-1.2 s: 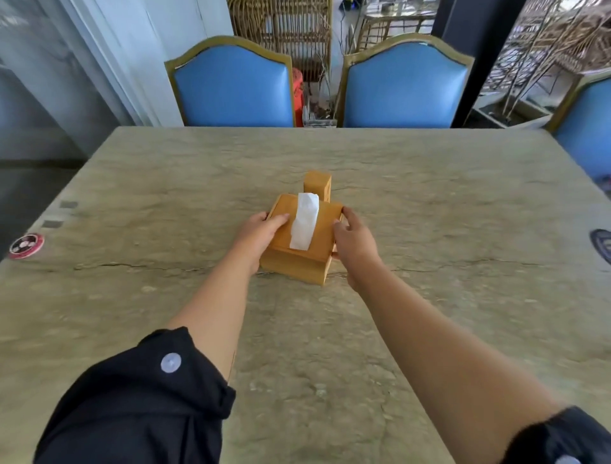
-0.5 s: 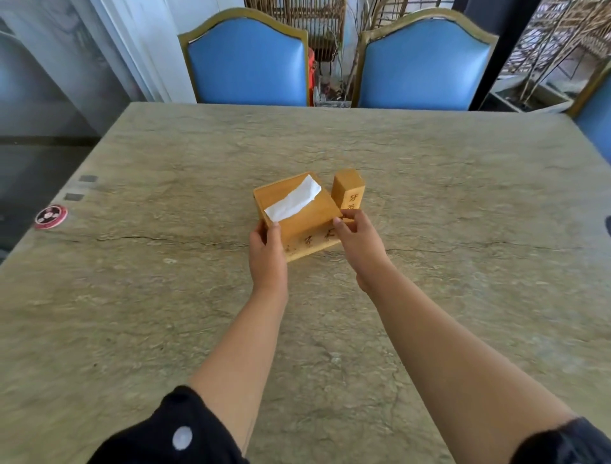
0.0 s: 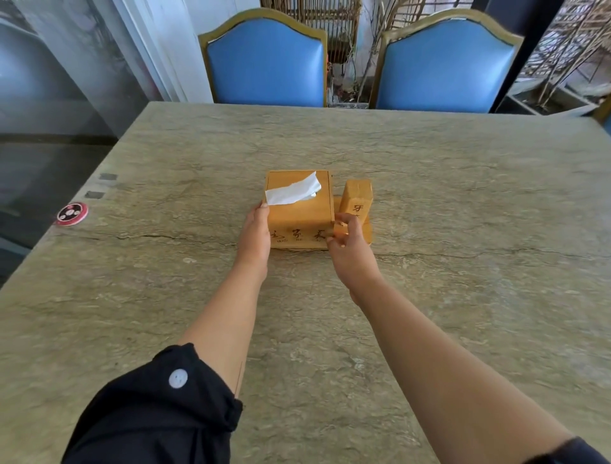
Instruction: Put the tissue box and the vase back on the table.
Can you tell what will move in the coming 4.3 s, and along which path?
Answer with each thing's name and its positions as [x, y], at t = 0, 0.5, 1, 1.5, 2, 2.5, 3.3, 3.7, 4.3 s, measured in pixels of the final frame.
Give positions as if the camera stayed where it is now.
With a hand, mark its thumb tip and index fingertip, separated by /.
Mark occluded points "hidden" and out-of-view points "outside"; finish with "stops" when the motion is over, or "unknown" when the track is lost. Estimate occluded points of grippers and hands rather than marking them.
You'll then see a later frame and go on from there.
left hand: [270, 202]/[276, 206] [275, 236]/[263, 235] [599, 372]/outside outside outside outside outside/[609, 235] outside outside
right hand: [333, 236]/[336, 214] [354, 251]/[353, 226] outside outside outside outside outside outside outside

